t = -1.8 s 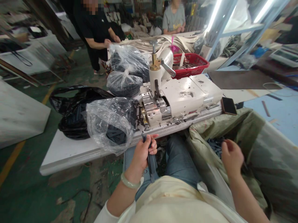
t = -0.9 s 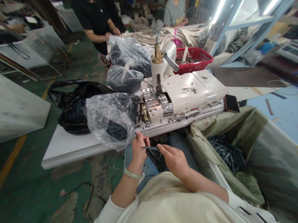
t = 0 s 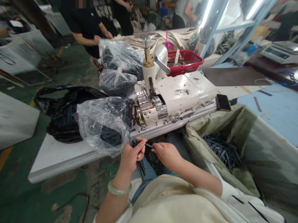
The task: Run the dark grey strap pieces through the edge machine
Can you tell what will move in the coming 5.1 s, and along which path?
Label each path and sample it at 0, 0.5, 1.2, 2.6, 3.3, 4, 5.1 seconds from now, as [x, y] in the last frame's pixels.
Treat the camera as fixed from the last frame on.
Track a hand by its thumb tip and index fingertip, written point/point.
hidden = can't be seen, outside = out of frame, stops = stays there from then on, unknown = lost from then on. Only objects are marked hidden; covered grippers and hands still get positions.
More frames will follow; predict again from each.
bunch of dark grey strap pieces: [138, 159] [131, 161] [139, 154] [135, 159] [136, 161] [133, 158] [146, 152]
dark grey strap piece: [149, 146] [155, 108] hidden hidden hidden hidden hidden
dark grey strap piece: hidden hidden hidden [149, 151] [150, 154] [154, 118] hidden
left hand: [145, 141]/[145, 141] [136, 139]/[137, 140] [131, 133]/[145, 136] [144, 140]/[142, 144] [146, 141]/[144, 142] [142, 139]/[143, 139] [139, 130]/[149, 139]
right hand: [152, 150]/[152, 147] [156, 108]/[158, 114] [230, 134]/[209, 129] [153, 156]/[147, 165] [150, 154]/[148, 160] [156, 122]/[156, 128] [179, 146]/[172, 149]

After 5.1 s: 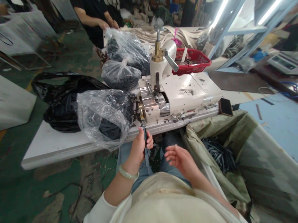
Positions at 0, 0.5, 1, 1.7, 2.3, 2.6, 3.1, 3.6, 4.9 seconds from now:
bunch of dark grey strap pieces: [146, 149] [144, 163] [138, 159] [139, 156] [135, 153] [134, 152] [133, 153] [143, 149] [138, 158]
dark grey strap piece: hidden [148, 143] [152, 151] [152, 148] [153, 131] [158, 106] [165, 104] hidden hidden
left hand: [141, 126]/[150, 136] [140, 133]/[148, 142] [148, 137]/[144, 139] [148, 136]/[150, 136] [143, 133]/[146, 132] [141, 132]/[144, 133] [140, 133]/[142, 134] [136, 126]/[151, 131] [148, 137]/[148, 141]
right hand: [179, 146]/[172, 148] [149, 154]/[151, 161] [158, 149]/[156, 161] [153, 149]/[151, 155] [154, 131]/[151, 139] [158, 108]/[158, 114] [166, 102]/[165, 107] [194, 135]/[187, 136] [153, 146]/[146, 158]

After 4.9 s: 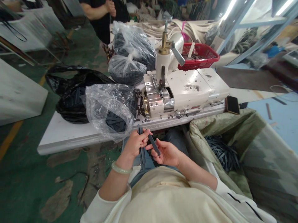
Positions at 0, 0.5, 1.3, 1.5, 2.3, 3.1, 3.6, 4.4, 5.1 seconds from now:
bunch of dark grey strap pieces: [141, 149] [137, 143] [138, 142] [148, 140] [135, 145] [140, 147] [142, 147] [137, 144] [150, 138]
dark grey strap piece: [154, 144] [161, 100] [242, 127] hidden hidden hidden hidden hidden hidden
dark grey strap piece: hidden hidden hidden hidden [155, 142] [152, 143] [153, 137] [178, 98] hidden
left hand: [151, 130]/[151, 134] [140, 124]/[145, 128] [135, 120]/[147, 127] [142, 119]/[155, 124] [133, 121]/[137, 129] [148, 130]/[150, 132] [149, 129]/[150, 132] [143, 125]/[144, 130] [150, 121]/[157, 127]
right hand: [156, 140]/[149, 150] [163, 102]/[162, 109] [243, 127]/[231, 119] [194, 129]/[187, 131] [156, 143]/[149, 151] [152, 147]/[150, 150] [151, 140]/[150, 145] [180, 95]/[178, 102] [161, 145]/[156, 153]

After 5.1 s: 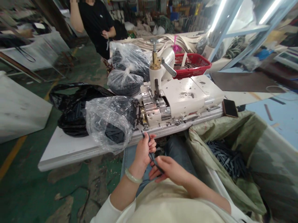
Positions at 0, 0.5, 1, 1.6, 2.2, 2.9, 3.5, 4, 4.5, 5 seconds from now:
bunch of dark grey strap pieces: [148, 149] [139, 157] [140, 156] [140, 153] [139, 151] [142, 152] [141, 152] [138, 148] [138, 146] [132, 144]
dark grey strap piece: [156, 164] [153, 158] [152, 156] [153, 160] [153, 158] [152, 155] [152, 155] [149, 154] [152, 135] [158, 108]
left hand: [148, 132]/[156, 137] [147, 146]/[148, 149] [150, 147]/[150, 150] [149, 147]/[152, 147] [148, 145]/[150, 146] [149, 143]/[152, 145] [149, 142]/[153, 143] [145, 140]/[147, 141] [146, 139]/[148, 137] [141, 138]/[143, 141]
right hand: [159, 156]/[156, 164] [155, 162]/[154, 175] [156, 159]/[155, 165] [154, 159]/[147, 160] [157, 148]/[144, 159] [150, 155]/[151, 156] [151, 155]/[152, 157] [158, 146]/[147, 157] [154, 137]/[154, 145] [159, 109]/[161, 115]

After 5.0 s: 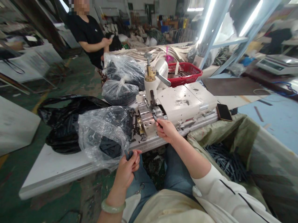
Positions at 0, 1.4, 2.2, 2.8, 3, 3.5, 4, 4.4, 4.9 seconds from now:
bunch of dark grey strap pieces: [130, 159] [134, 165] [138, 169] [141, 167] [141, 168] [143, 170] [143, 169] [142, 168] [137, 166]
dark grey strap piece: hidden [151, 163] [158, 158] [159, 158] [158, 160] [162, 158] [163, 159] [160, 156] [154, 154]
left hand: [139, 151]/[141, 153] [140, 153]/[147, 158] [150, 162]/[155, 167] [154, 168]/[151, 170] [154, 171]/[152, 173] [157, 170]/[154, 171] [157, 170]/[154, 170] [155, 170]/[151, 169] [150, 168]/[145, 169]
right hand: [156, 119]/[159, 125] [158, 164]/[153, 163] [163, 150]/[159, 151] [161, 151]/[157, 153] [161, 152]/[156, 154] [165, 154]/[161, 157] [165, 150]/[162, 155] [163, 153]/[158, 153] [156, 155]/[151, 150]

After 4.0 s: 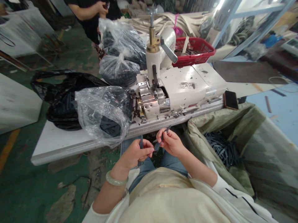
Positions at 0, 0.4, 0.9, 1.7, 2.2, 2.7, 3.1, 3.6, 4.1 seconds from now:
bunch of dark grey strap pieces: [141, 148] [140, 147] [135, 145] [131, 145] [134, 144] [136, 143] [134, 142] [140, 139] [148, 136]
dark grey strap piece: [161, 140] [159, 138] [153, 135] [149, 131] [149, 131] [152, 108] [155, 99] hidden hidden
left hand: [155, 150]/[152, 150] [152, 150]/[148, 149] [148, 148]/[143, 148] [143, 142]/[146, 144] [145, 144]/[146, 147] [147, 144]/[152, 144] [146, 142]/[150, 142] [129, 123]/[149, 124] [134, 128]/[148, 125]
right hand: [164, 132]/[160, 137] [162, 135]/[156, 135] [154, 136]/[150, 131] [147, 127]/[152, 134] [147, 129]/[151, 135] [153, 111]/[152, 117] [155, 99]/[157, 106] [224, 115]/[217, 119] [148, 146]/[148, 157]

